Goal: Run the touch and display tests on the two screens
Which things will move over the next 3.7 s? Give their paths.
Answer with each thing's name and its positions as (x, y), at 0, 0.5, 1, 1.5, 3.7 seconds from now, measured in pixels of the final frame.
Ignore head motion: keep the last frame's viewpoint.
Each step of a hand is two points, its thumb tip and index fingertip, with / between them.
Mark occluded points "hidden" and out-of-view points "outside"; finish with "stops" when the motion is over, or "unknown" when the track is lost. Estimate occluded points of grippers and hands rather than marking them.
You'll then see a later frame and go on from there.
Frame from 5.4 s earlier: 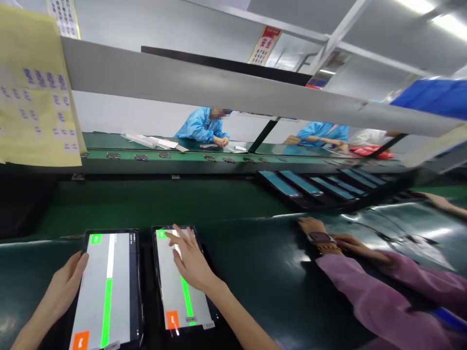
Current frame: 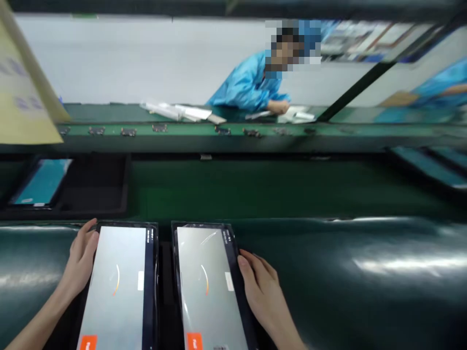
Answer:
right hand: (242, 259)/(235, 255) (240, 253)/(232, 242) (220, 255)/(209, 241) (194, 262)/(184, 245) (222, 323)/(208, 313)

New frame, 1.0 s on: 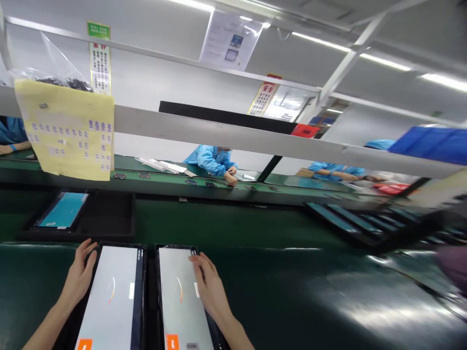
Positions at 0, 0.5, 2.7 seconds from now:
right hand: (196, 264)/(190, 259) (179, 272)/(172, 259) (196, 304)/(187, 298)

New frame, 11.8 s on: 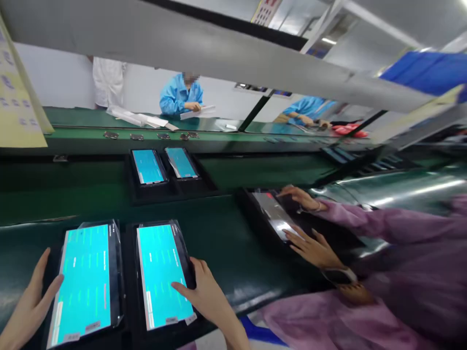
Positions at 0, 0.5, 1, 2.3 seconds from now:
left hand: (60, 269)/(47, 248) (85, 288)/(61, 258) (72, 269)/(47, 244) (84, 248)/(60, 228)
right hand: (177, 279)/(187, 259) (178, 282)/(190, 265) (176, 275)/(174, 266) (175, 291)/(170, 293)

